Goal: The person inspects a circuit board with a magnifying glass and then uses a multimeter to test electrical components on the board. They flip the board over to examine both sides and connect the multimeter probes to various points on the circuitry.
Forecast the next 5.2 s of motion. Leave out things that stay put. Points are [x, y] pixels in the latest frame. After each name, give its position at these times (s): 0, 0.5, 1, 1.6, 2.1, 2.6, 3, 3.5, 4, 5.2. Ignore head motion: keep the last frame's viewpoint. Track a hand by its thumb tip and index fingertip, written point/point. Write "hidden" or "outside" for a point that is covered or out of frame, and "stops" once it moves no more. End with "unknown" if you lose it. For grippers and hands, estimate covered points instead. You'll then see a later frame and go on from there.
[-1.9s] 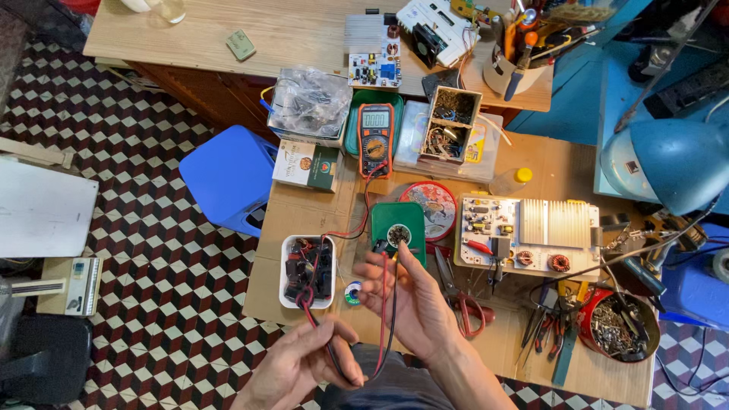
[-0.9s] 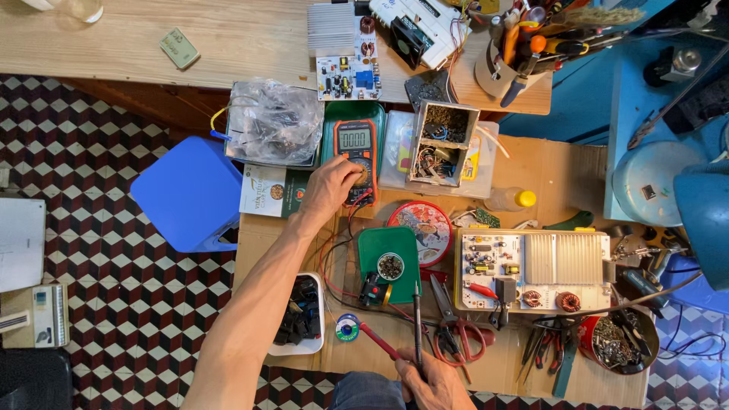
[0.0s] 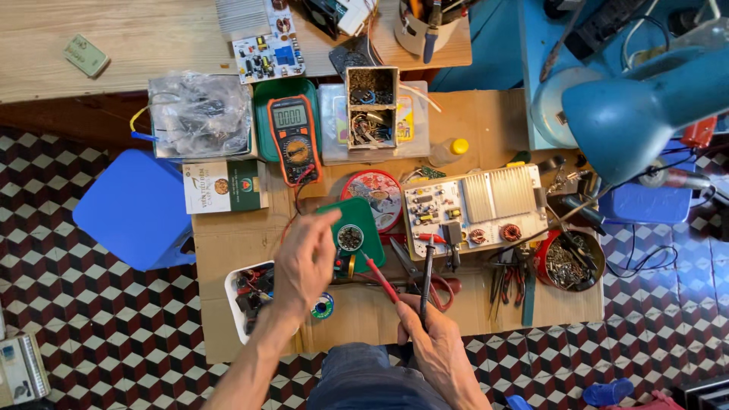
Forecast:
red multimeter probe: [385, 284] [369, 295] [349, 279] [362, 262] [381, 250] [382, 246] [380, 248] [376, 246] [372, 244] [410, 286]
black multimeter probe: [427, 279] [445, 302] [586, 322] [642, 325] [557, 265] [541, 254] [512, 252] [490, 241] [482, 237] [420, 262]
left hand: [328, 232]/[333, 216] [376, 291]/[373, 273] [354, 278]/[362, 263] [367, 262]/[372, 248] [380, 253]/[383, 240] [382, 247]/[385, 235] [383, 247]/[386, 236] [380, 249]/[381, 236] [379, 246]/[379, 234] [423, 287]/[418, 259]
right hand: [402, 308]/[394, 304] [438, 331]/[438, 298] [584, 362]/[596, 321] [638, 344]/[649, 319] [558, 280]/[562, 263] [552, 264]/[547, 249] [523, 265]/[521, 250] [497, 257]/[501, 241] [488, 254]/[492, 239] [429, 297]/[430, 272]

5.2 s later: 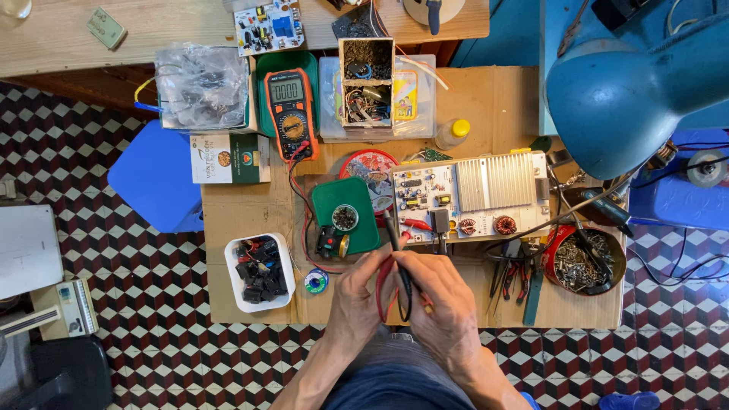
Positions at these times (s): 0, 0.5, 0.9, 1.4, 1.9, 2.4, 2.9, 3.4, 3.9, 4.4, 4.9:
red multimeter probe: [386, 266] [398, 258] [412, 260] [411, 254] [406, 255] [449, 216] [462, 209] stops
black multimeter probe: [394, 243] [376, 251] [384, 249] [387, 242] [357, 228] [379, 210] [365, 178] [372, 196] [379, 194] [383, 191] [384, 189]
left hand: [400, 268]/[399, 239] [369, 301]/[388, 250] [388, 273]/[393, 247] [392, 257]/[387, 229] [370, 224]/[364, 210] [389, 213]/[386, 198] [376, 178]/[371, 168] [383, 198]/[379, 186] [390, 195]/[386, 184] [393, 190]/[390, 179] [394, 190]/[392, 178]
right hand: [403, 280]/[400, 253] [389, 307]/[376, 264] [403, 294]/[385, 262] [399, 289]/[381, 253] [418, 264]/[417, 238] [440, 244]/[447, 226] [454, 233]/[458, 213] stops

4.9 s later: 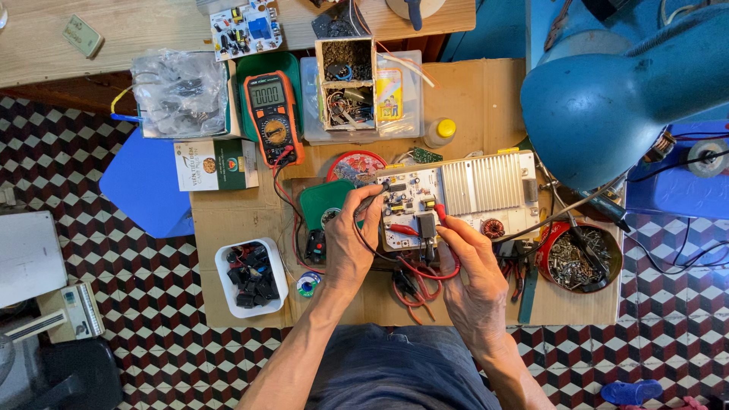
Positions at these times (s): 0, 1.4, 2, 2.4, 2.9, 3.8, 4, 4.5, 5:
red multimeter probe: [445, 223] [445, 226] [443, 224] [442, 225] [441, 224] [453, 227] [455, 225] [457, 240] [451, 238]
black multimeter probe: [369, 199] [375, 198] [387, 200] [394, 202] [389, 199] stops
left hand: [379, 200]/[377, 188] [386, 197]/[381, 187] [394, 208]/[393, 193] [397, 217]/[400, 196] [394, 213]/[395, 193] [391, 203]/[392, 187] [389, 201]/[388, 186] [391, 203]/[390, 188] [394, 207]/[391, 192]
right hand: [439, 247]/[440, 226] [444, 243]/[448, 223] [444, 248]/[444, 226] [441, 250]/[441, 228] [441, 247]/[442, 226] [453, 244]/[454, 226] [450, 240]/[456, 223] [454, 244]/[452, 228] [439, 239]/[443, 224]

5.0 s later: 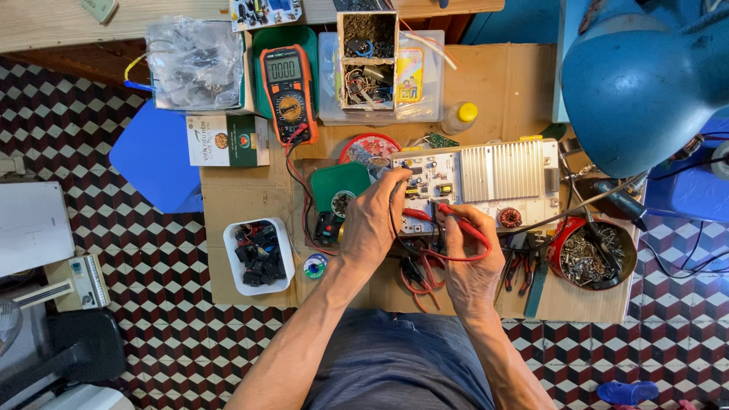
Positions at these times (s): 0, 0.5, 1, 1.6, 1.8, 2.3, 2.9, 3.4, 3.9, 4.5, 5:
red multimeter probe: [462, 223] [458, 217] [458, 217] [458, 216] [456, 216] [455, 214] [455, 212] stops
right hand: [450, 223]/[455, 209] [447, 216]/[452, 206] [446, 215]/[452, 205] [447, 215]/[452, 205] [444, 214]/[449, 204] [444, 213]/[449, 202] [442, 211]/[447, 201] stops

